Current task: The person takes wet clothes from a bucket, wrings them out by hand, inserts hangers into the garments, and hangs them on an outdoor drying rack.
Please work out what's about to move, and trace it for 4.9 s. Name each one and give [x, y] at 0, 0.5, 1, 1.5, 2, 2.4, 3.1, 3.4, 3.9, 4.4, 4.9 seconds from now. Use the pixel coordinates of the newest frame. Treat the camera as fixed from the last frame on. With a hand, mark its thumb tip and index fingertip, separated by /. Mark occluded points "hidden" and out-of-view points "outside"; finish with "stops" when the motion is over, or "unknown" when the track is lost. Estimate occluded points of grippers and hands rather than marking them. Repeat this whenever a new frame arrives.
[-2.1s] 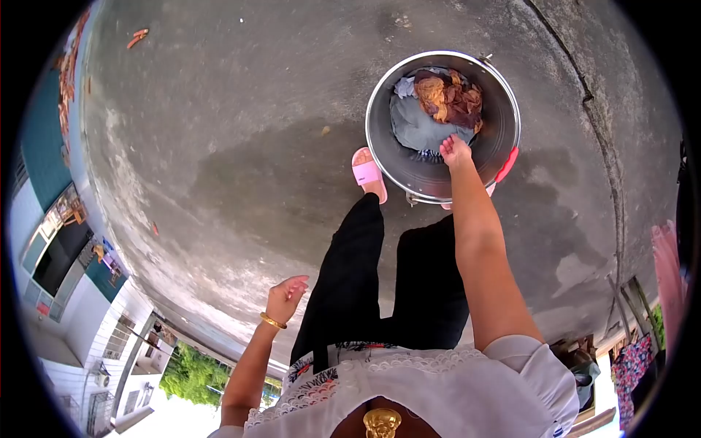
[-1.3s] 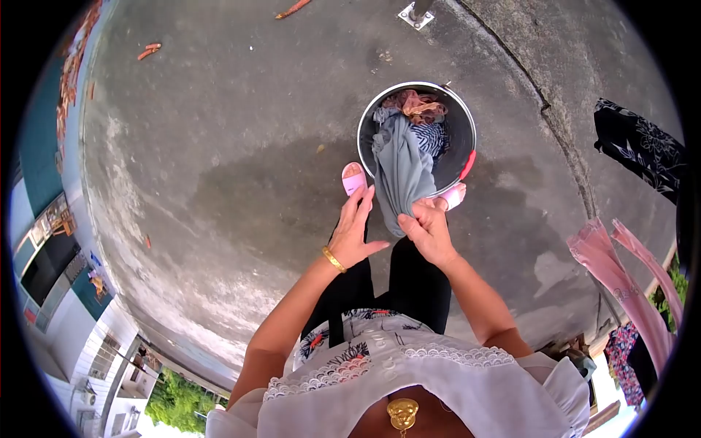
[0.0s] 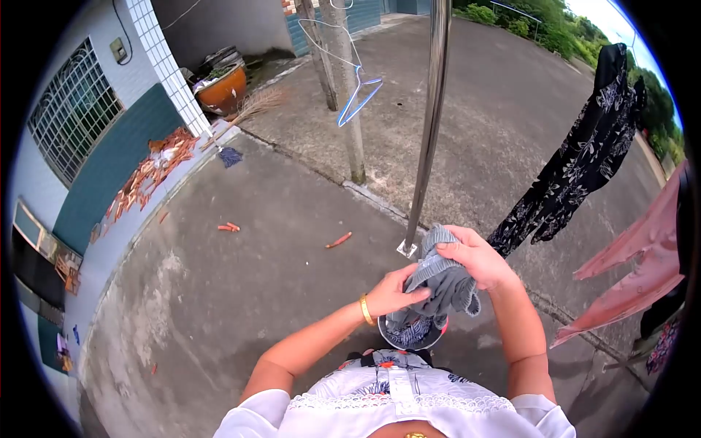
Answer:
grey trousers: [444, 279] [426, 234] [209, 171] [178, 152] [183, 172] [201, 158] [199, 143] [191, 119] [190, 139] [203, 152] [412, 430]
blue hanger: [357, 101] [357, 101] [357, 101] [357, 101] [358, 100] [359, 98] [354, 80] [340, 135] [281, 101] [245, 81] outside
left hand: [429, 296]/[431, 267] [370, 212]/[386, 207] [109, 129]/[121, 113] [147, 114]/[155, 111] [119, 122]/[126, 120] [133, 106]/[142, 104] [149, 98]/[155, 97] [162, 83]/[167, 82] [176, 72]/[179, 74] [176, 40]/[180, 39] outside
right hand: [439, 246]/[430, 246] [442, 182]/[430, 183] [327, 156]/[322, 149] [290, 135]/[290, 139] [348, 117]/[353, 117] [352, 115]/[356, 115] [353, 100]/[352, 104] [341, 147]/[340, 150] [284, 44]/[266, 39] [202, 73]/[211, 81] unknown

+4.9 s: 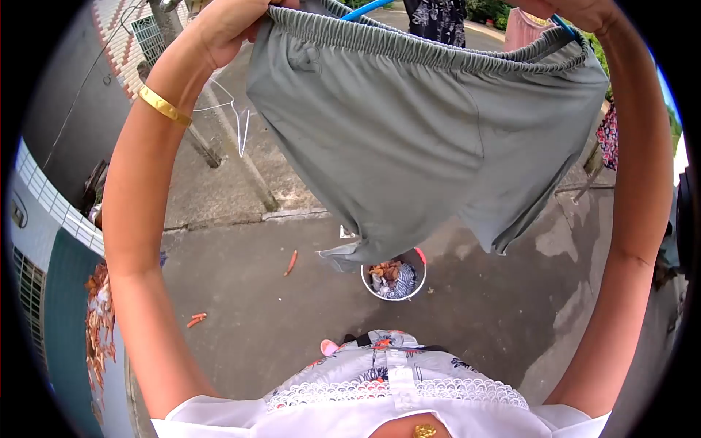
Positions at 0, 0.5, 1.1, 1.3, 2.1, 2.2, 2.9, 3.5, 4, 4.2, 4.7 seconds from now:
grey trousers: [422, 137] [642, 228] [633, 184] [634, 180] [620, 108] [618, 101] [600, 83] [601, 86] [597, 133] stops
blue hanger: [372, 8] [640, 144] [646, 155] [661, 158] [622, 77] [621, 70] [609, 58] [608, 58] hidden hidden hidden
left hand: [290, 9]/[296, 16] [598, 132]/[589, 131] [595, 139]/[600, 116] [565, 134]/[568, 124] [514, 158]/[513, 158] [510, 162]/[510, 163] [520, 162]/[517, 163] [511, 171]/[509, 172] [507, 212]/[504, 210] [504, 250]/[501, 248] [483, 350]/[481, 345]

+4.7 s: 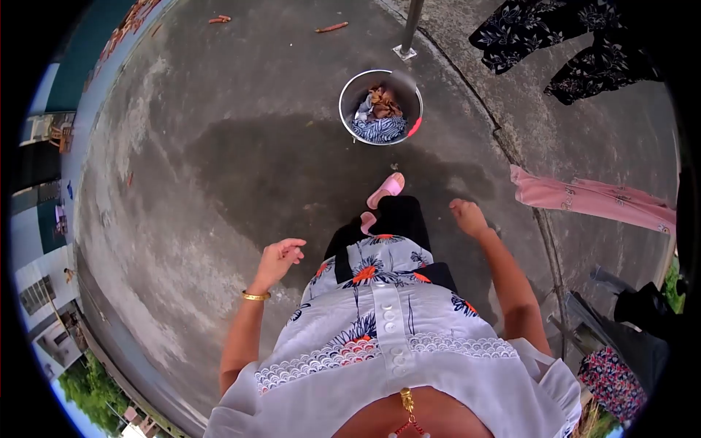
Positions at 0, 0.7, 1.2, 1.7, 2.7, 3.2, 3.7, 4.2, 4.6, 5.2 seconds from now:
black and white striped shirt: [380, 129] [378, 136] [380, 136] [374, 114] outside outside outside hidden hidden outside
left hand: [296, 251]/[304, 245] [280, 242]/[284, 238] [270, 215]/[273, 213] [289, 187]/[293, 183] outside outside outside unknown
right hand: [455, 210]/[452, 207] [386, 141]/[389, 142] [390, 135]/[401, 134] [383, 129]/[387, 128] outside unknown

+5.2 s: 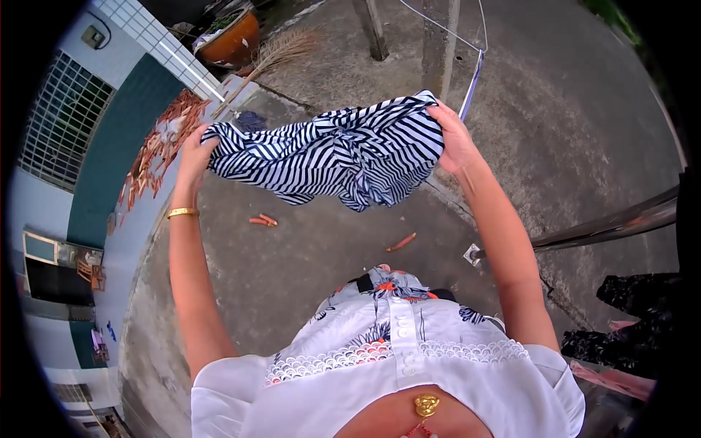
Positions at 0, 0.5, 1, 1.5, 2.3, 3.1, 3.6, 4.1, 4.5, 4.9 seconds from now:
black and white striped shirt: [340, 153] [432, 199] [432, 186] [409, 151] [396, 150] [353, 188] [312, 166] [407, 222] [411, 203] [401, 203]
left hand: [218, 138]/[217, 120] [401, 166]/[410, 168] [403, 137]/[410, 145] [376, 47]/[386, 52] [290, 82]/[292, 81] [334, 173]/[361, 167] [245, 172]/[268, 162] [326, 249]/[324, 231] [402, 202]/[403, 175] [392, 183]/[403, 160]
right hand: [422, 113]/[410, 106] [440, 152]/[438, 139] [496, 135]/[490, 146] [437, 176]/[439, 162] [459, 75]/[447, 69] [398, 258]/[391, 253] [379, 214]/[375, 181] [394, 164]/[383, 166] [413, 174]/[408, 165] [411, 158]/[410, 148]

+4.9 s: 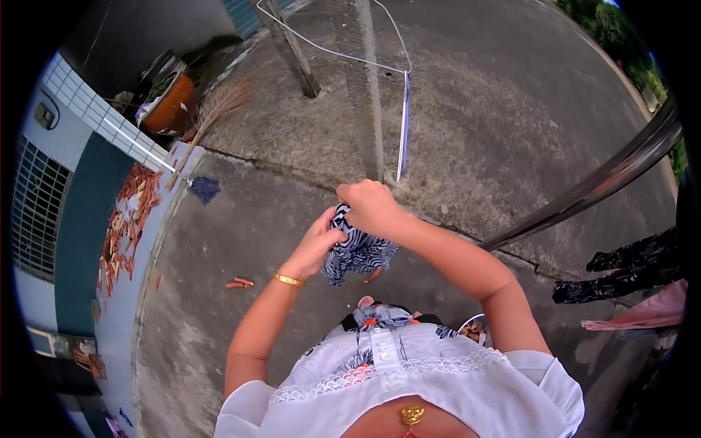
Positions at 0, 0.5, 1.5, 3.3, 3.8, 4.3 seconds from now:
black and white striped shirt: [356, 250] [328, 258] [299, 184] outside outside outside
purple hanger: [405, 126] [401, 123] [477, 162] outside hidden hidden
left hand: [342, 233]/[348, 207] [304, 242]/[312, 231] [302, 134]/[301, 141] unknown
right hand: [355, 203]/[351, 194] [398, 122]/[398, 125] [471, 207]/[475, 204] unknown

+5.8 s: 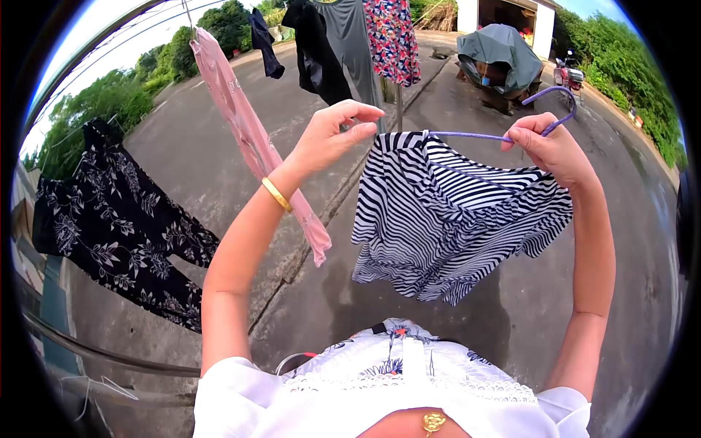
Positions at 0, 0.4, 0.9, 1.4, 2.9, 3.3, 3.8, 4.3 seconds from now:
black and white striped shirt: [449, 219] [453, 159] [462, 116] [457, 93] [367, 21] [384, 74] hidden hidden
purple hanger: [509, 138] [468, 93] [466, 71] [443, 39] hidden hidden hidden hidden
left hand: [374, 127]/[377, 113] [405, 99]/[396, 101] [418, 71]/[412, 72] [380, 117]/[381, 112] [366, 145]/[361, 145] [396, 202]/[391, 205] [436, 282]/[430, 284] [427, 338]/[418, 343]
right hand: [509, 132]/[510, 148] [499, 83]/[481, 79] [509, 96]/[513, 101] [477, 50]/[482, 53] outside [378, 88]/[373, 86] [365, 214]/[364, 216] [338, 350]/[339, 351]

